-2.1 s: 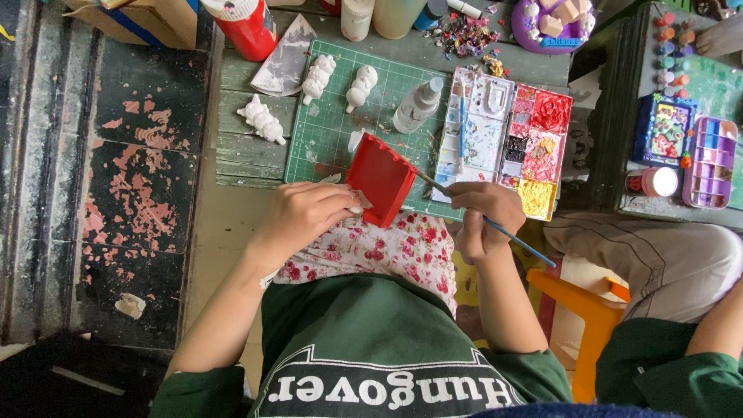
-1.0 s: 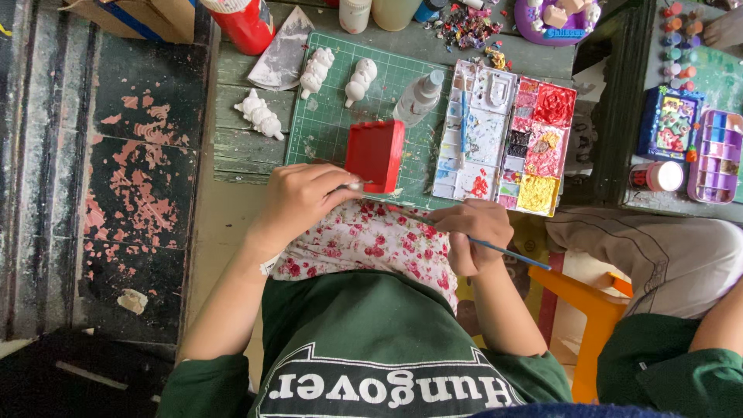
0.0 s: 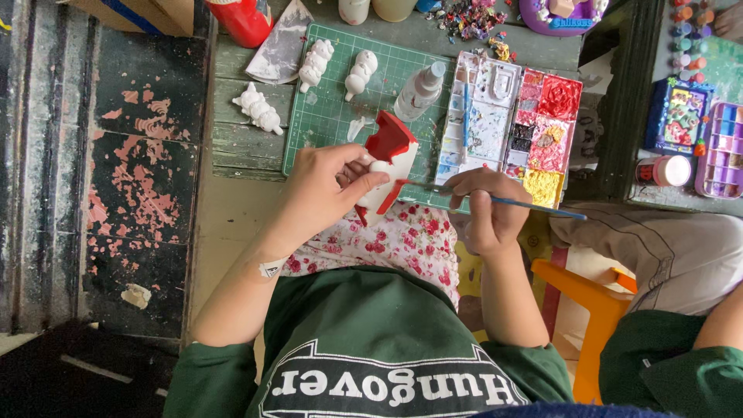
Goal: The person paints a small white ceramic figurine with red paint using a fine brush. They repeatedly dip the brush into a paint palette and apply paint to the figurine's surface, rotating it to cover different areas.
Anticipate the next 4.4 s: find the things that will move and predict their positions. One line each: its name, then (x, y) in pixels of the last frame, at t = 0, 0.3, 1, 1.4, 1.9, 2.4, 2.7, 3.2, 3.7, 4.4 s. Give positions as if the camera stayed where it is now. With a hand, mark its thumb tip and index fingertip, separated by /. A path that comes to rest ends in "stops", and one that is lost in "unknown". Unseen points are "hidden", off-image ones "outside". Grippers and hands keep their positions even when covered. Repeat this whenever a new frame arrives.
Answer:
fine blue-handled paintbrush: (493, 200) (453, 226) (471, 214) (451, 226) (467, 217) (460, 226) (466, 222) (487, 202) (517, 185) (478, 246)
right hand: (479, 187)/(465, 190) (432, 221)/(431, 226) (455, 206)/(446, 212) (433, 220)/(429, 228) (451, 204)/(441, 210) (439, 222)/(433, 229) (451, 214)/(443, 222) (475, 193)/(461, 198) (514, 175)/(495, 172) (459, 229)/(445, 228)

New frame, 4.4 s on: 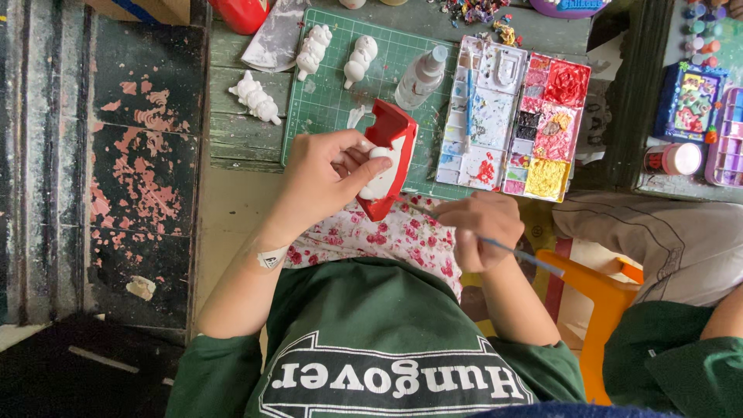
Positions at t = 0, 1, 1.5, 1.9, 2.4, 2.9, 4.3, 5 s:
red and white ceramic figurine: (387, 159) (388, 157) (389, 156) (391, 158) (391, 153) (388, 149) (372, 124) (371, 123)
fine blue-handled paintbrush: (481, 237) (488, 233) (486, 202) (487, 195) (490, 202) (502, 202) (478, 204) (463, 207)
right hand: (461, 219)/(447, 219) (475, 217)/(459, 213) (479, 190)/(471, 179) (482, 184)/(467, 176) (485, 190)/(477, 181) (490, 184)/(476, 178) (464, 181)/(462, 180) (447, 181)/(446, 181)

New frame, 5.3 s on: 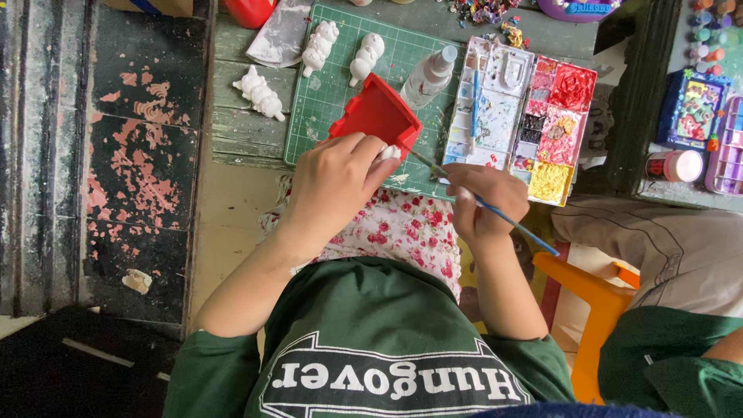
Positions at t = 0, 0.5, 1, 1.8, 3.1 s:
red and white ceramic figurine: (377, 124) (387, 128) (385, 147) (376, 153) (373, 154)
fine blue-handled paintbrush: (482, 202) (496, 192) (498, 209) (496, 193) (471, 227)
left hand: (395, 163)/(375, 160) (395, 167)/(383, 158) (378, 160)/(366, 150) (364, 150)/(361, 150) (363, 137)/(362, 140)
right hand: (466, 178)/(463, 177) (483, 176)/(474, 170) (491, 195)/(477, 185) (489, 188)/(462, 187) (458, 216)/(443, 218)

